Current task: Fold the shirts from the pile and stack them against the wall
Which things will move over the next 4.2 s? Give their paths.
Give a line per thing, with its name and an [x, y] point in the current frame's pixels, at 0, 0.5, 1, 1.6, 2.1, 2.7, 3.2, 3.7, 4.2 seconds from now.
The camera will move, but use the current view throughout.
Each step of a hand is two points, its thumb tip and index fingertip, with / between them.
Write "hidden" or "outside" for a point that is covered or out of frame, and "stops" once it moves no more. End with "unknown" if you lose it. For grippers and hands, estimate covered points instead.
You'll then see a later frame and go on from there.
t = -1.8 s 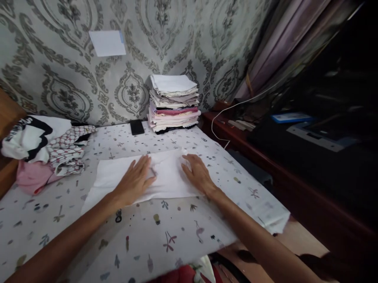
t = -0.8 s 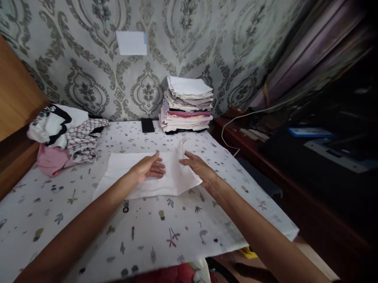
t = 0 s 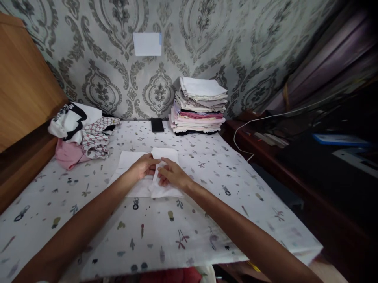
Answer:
left hand: [164, 160]/[159, 158] [159, 164]/[157, 156] [158, 183]/[149, 188] [149, 185]/[147, 177] [156, 149]/[157, 150] [157, 151]/[158, 147] [137, 159]/[141, 161] [149, 177]/[153, 171] [148, 165]/[146, 167]
right hand: [156, 167]/[158, 156] [169, 195]/[162, 197] [169, 193]/[164, 190] [174, 191]/[169, 194] [177, 188]/[172, 190] [181, 179]/[178, 174] [158, 170]/[155, 162] [147, 157]/[145, 159] [145, 157]/[141, 154]

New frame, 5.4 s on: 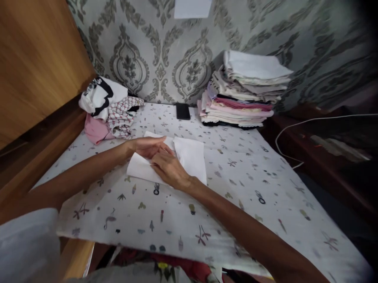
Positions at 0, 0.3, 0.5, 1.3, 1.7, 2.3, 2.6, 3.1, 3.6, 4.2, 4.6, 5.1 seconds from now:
plain white shirt: [169, 161] [165, 161] [163, 163] [167, 164] [172, 163] [170, 163] [171, 163] [157, 159] [146, 154] [150, 156] [148, 157] [145, 154]
left hand: [168, 139]/[171, 156] [169, 141]/[174, 162] [162, 140]/[168, 163] [139, 166]/[136, 169] [181, 156]/[181, 148] [160, 145]/[157, 132] [163, 140]/[162, 133] [162, 131]/[168, 144] [147, 145]/[146, 139] [167, 144]/[172, 138] [160, 142]/[161, 133] [149, 156]/[152, 145]
right hand: [151, 163]/[151, 169] [150, 163]/[149, 165] [152, 160]/[151, 163] [186, 153]/[181, 149] [199, 164]/[204, 155] [196, 161]/[199, 159] [195, 162]/[201, 161] [160, 146]/[162, 143] [148, 181]/[140, 177] [139, 202]/[135, 184] [156, 181]/[146, 172] [160, 164]/[162, 160]

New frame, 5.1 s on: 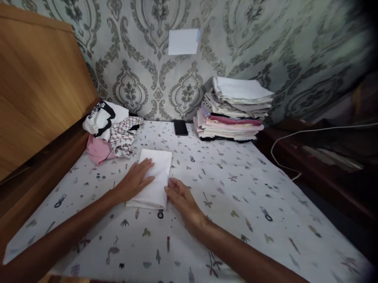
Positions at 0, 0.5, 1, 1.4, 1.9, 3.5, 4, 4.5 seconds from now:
plain white shirt: [151, 178] [153, 180] [195, 172] [254, 76] [250, 85] stops
white T-shirt with black lettering: [103, 118] [103, 118] [103, 118] [103, 118] [103, 118] [103, 113] [173, 182] [164, 184]
left hand: [152, 175]/[154, 163] [156, 160]/[154, 155] [184, 155]/[185, 150] [242, 70]/[232, 68] [194, 133]/[195, 127] [103, 115]/[102, 118] unknown
right hand: [164, 185]/[165, 179] [163, 188]/[162, 183] [217, 184]/[215, 172] [286, 74]/[289, 73] [230, 88]/[232, 83] [206, 178]/[196, 177] [183, 155]/[188, 128] [193, 166]/[200, 175]

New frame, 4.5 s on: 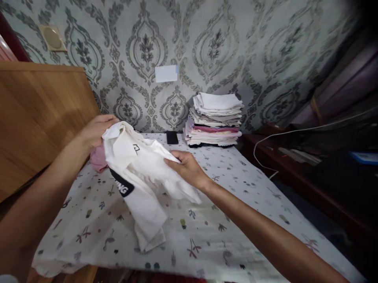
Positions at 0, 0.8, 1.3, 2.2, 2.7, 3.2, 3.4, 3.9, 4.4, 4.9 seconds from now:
white T-shirt with black lettering: [145, 173] [181, 198] [174, 196] [176, 192] [178, 192] [167, 208] [168, 208] [167, 201] [170, 201] [171, 201]
left hand: [121, 120]/[116, 125] [144, 171]/[145, 165] [138, 153]/[138, 155] [133, 175]/[128, 176] unknown
right hand: [163, 159]/[171, 167] [237, 209]/[234, 202] [198, 159]/[197, 159] [227, 195]/[228, 196] [239, 228]/[240, 241] [234, 230]/[240, 240] [188, 185]/[184, 179] [205, 169]/[209, 162] [201, 171]/[198, 166] [196, 163]/[195, 161]

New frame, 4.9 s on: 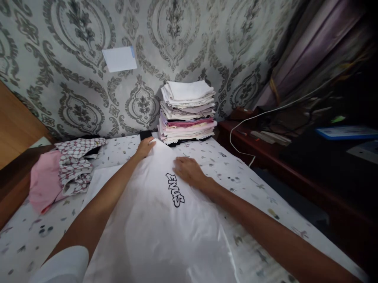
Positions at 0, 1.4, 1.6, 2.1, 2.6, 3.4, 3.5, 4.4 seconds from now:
white T-shirt with black lettering: [154, 220] [140, 245] [141, 244] [138, 249] [152, 237] [145, 233] stops
right hand: [174, 169]/[172, 166] [187, 196]/[185, 195] [189, 196]/[188, 195] [192, 193]/[188, 190] [162, 178]/[163, 167] [162, 178]/[164, 166] [162, 179]/[165, 165] [146, 193]/[144, 198]

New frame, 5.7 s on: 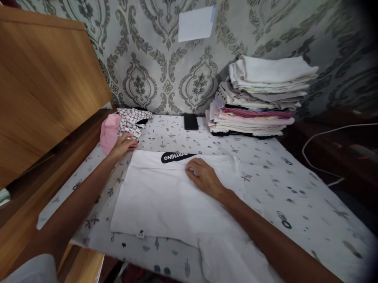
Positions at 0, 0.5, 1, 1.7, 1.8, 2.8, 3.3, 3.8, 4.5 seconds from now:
white T-shirt with black lettering: [180, 198] [181, 199] [182, 199] [180, 200] [180, 198] [181, 198] [180, 203] [178, 212] [177, 210]
left hand: [137, 140]/[135, 138] [153, 164]/[157, 156] [152, 167]/[152, 170] [143, 169]/[148, 169] [133, 169]/[138, 167] [125, 231]/[134, 224] unknown
right hand: [189, 169]/[186, 172] [186, 170]/[181, 163] [186, 170]/[184, 173] [185, 174]/[180, 168] [187, 177]/[182, 168] outside/[174, 266] outside outside [241, 190]/[229, 185]

